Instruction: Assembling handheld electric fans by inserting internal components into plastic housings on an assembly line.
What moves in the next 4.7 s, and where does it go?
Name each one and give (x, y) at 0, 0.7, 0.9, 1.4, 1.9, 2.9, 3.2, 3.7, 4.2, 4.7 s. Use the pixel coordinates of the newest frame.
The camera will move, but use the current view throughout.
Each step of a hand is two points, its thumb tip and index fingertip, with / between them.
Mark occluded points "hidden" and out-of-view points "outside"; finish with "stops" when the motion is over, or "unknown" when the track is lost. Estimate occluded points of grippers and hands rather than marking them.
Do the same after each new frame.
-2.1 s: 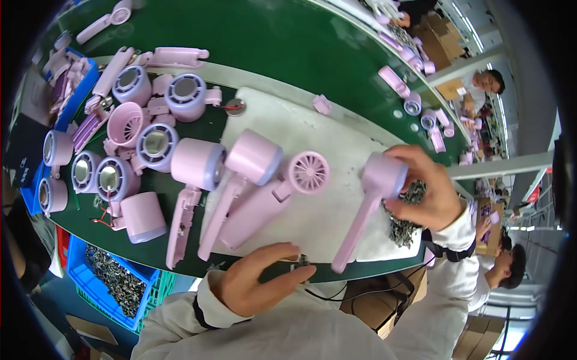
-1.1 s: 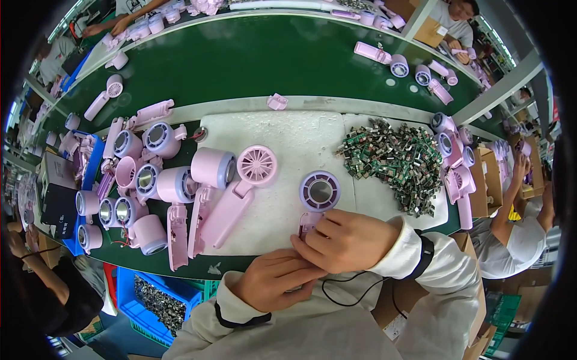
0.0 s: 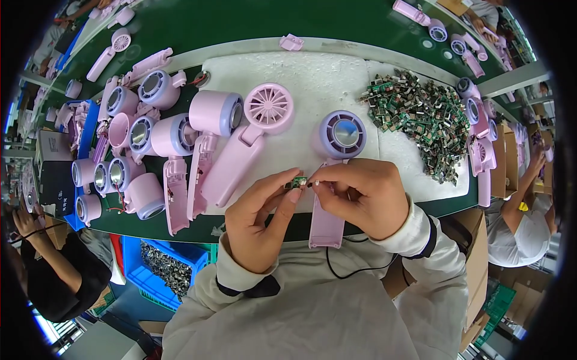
pink handheld fan housing with lavender rim: (334, 166) (336, 184) (335, 180) (332, 171) (328, 171) (336, 176) (338, 175) (330, 182) (330, 190) (340, 70)
small green circuit board: (297, 183) (309, 202) (311, 201) (304, 191) (300, 185) (313, 197) (323, 202) (314, 204) (309, 191) (335, 99)
left hand: (293, 197)/(290, 169) (296, 216)/(307, 194) (298, 215)/(310, 194) (295, 204)/(298, 180) (294, 199)/(293, 174) (300, 206)/(304, 186) (304, 209)/(313, 193) (294, 206)/(300, 188) (285, 194)/(278, 169) (393, 234)/(394, 184)
right hand: (324, 190)/(319, 180) (329, 206)/(326, 196) (327, 203)/(323, 193) (325, 197)/(319, 185) (325, 187)/(319, 178) (336, 197)/(332, 193) (345, 198)/(341, 195) (324, 206)/(330, 203) (318, 187)/(324, 182) (366, 51)/(357, 62)

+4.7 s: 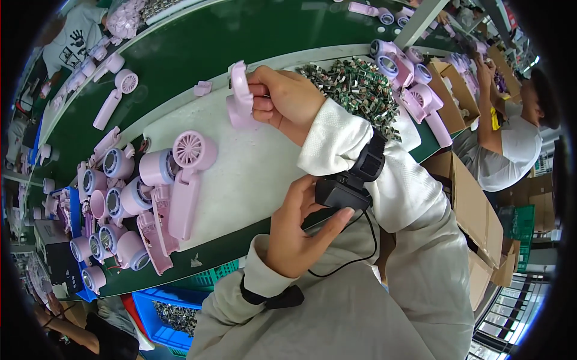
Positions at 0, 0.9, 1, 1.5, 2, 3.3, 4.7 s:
pink handheld fan housing with lavender rim: (240, 97) (242, 27) (243, 27) (386, 38) stops
small green circuit board: (225, 126) (225, 23) (230, 21) (243, 19) stops
pink handheld fan housing with lavender rim: (117, 95) (117, 95) (117, 95) (117, 95) (117, 95) (154, 63) (255, 143)
left hand: (343, 213)/(322, 169) (331, 154)/(319, 149) (335, 158)/(322, 151) (369, 185)/(343, 158) (299, 158)/(287, 129) (275, 201)/(269, 184) (357, 203)/(347, 194)
right hand: (250, 72)/(247, 84) (217, 66)/(217, 26) (220, 69)/(221, 33) (237, 77)/(230, 74) (333, 94)/(326, 88) (162, 89)/(155, 83) (288, 148)/(294, 132)

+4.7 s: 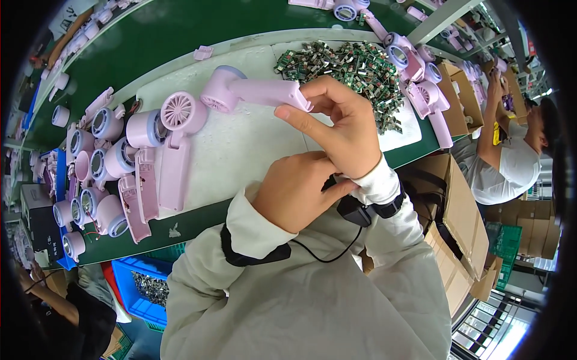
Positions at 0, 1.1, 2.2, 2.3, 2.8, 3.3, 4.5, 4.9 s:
pink handheld fan housing with lavender rim: (248, 91) (207, 75) (312, 94) (304, 96) (302, 107) (301, 106) (306, 93) (284, 101)
small green circuit board: hidden (338, 209) (309, 203) (309, 201) (316, 212) hidden hidden hidden
left hand: (350, 186)/(340, 175) (367, 212)/(350, 205) (343, 200)/(338, 193) (342, 198)/(338, 192) (344, 202)/(336, 196) (352, 210)/(346, 211) (331, 208)/(332, 204) (346, 216)/(355, 210)
right hand: (284, 116)/(293, 101) (283, 123)/(292, 107) (270, 116)/(281, 97) (266, 119)/(280, 98) (267, 118)/(279, 98) (266, 117)/(280, 95) (266, 111)/(281, 92) (267, 124)/(279, 104)

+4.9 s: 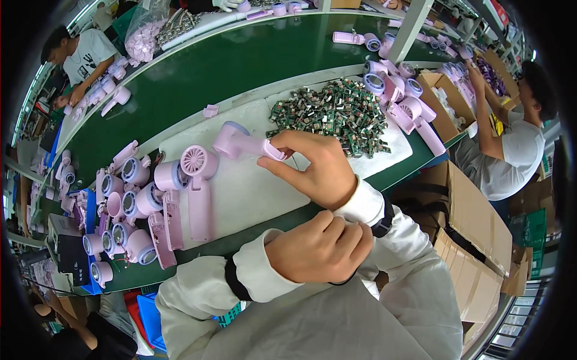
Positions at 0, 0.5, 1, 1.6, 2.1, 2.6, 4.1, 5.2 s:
pink handheld fan housing with lavender rim: (245, 143) (250, 137) (268, 142) (263, 171) (264, 189) (271, 186) (274, 193) (271, 187)
small green circuit board: hidden hidden (244, 208) hidden hidden (231, 222) (262, 210) (260, 204)
left hand: (343, 233)/(350, 226) (332, 208)/(335, 197) (260, 206)/(257, 198) (256, 197)/(246, 199) (249, 218)/(243, 217) (244, 225)/(237, 203) (256, 217)/(258, 200) (255, 215)/(254, 196)
right hand: (266, 164)/(273, 147) (273, 152)/(279, 135) (298, 182)/(296, 165) (264, 188)/(253, 176) (267, 207)/(258, 200) (268, 207)/(262, 200) (272, 208)/(269, 198) (278, 206)/(274, 197)

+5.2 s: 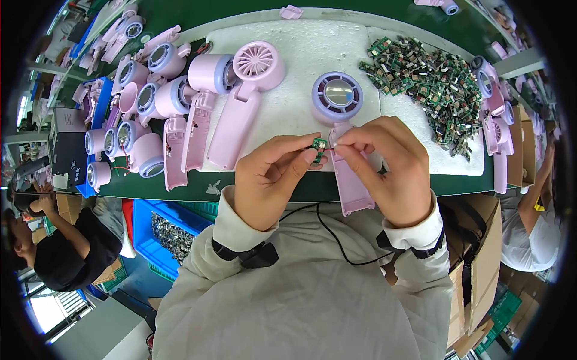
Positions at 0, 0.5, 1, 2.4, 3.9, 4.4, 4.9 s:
pink handheld fan housing with lavender rim: (343, 135) (338, 138) (337, 136) (368, 104) hidden (439, 12) (439, 12)
small green circuit board: (318, 149) (319, 153) (322, 154) (356, 79) hidden (439, 1) (439, 1)
pink handheld fan housing with lavender rim: hidden hidden hidden outside outside hidden (405, 151)
left hand: (307, 160)/(314, 135) (309, 164)/(320, 141) (307, 164)/(319, 147) (312, 130)/(305, 94) (336, 183)/(351, 148) (326, 166)/(337, 133) (302, 146)/(302, 128)
right hand: (341, 161)/(342, 150) (342, 156)/(343, 144) (349, 161)/(347, 147) (375, 84)/(368, 72) outside unknown

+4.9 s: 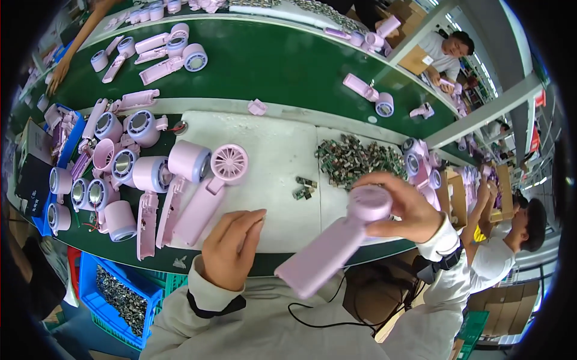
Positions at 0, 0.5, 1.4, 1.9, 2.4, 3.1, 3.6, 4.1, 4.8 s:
pink handheld fan housing with lavender rim: (343, 236) (308, 218) (300, 213) (298, 215) (303, 220) (305, 219) (303, 217) (304, 222) (301, 221)
small green circuit board: hidden hidden hidden (276, 238) (274, 229) (282, 247) (273, 216) (285, 224) (272, 224)
left hand: (259, 229)/(260, 215) (281, 262)/(294, 256) (284, 265)/(297, 260) (273, 244)/(274, 229) (273, 240)/(274, 221) (276, 254)/(283, 235) (269, 229)/(272, 207) (276, 233)/(282, 213) (267, 234)/(271, 215)
right hand: (370, 230)/(362, 176) (325, 202)/(332, 176) (289, 233)/(288, 224) (289, 228)/(290, 217) (298, 236)/(294, 224) (299, 239)/(291, 232) (294, 228)/(294, 220) (296, 233)/(297, 226) (294, 236)/(295, 229)

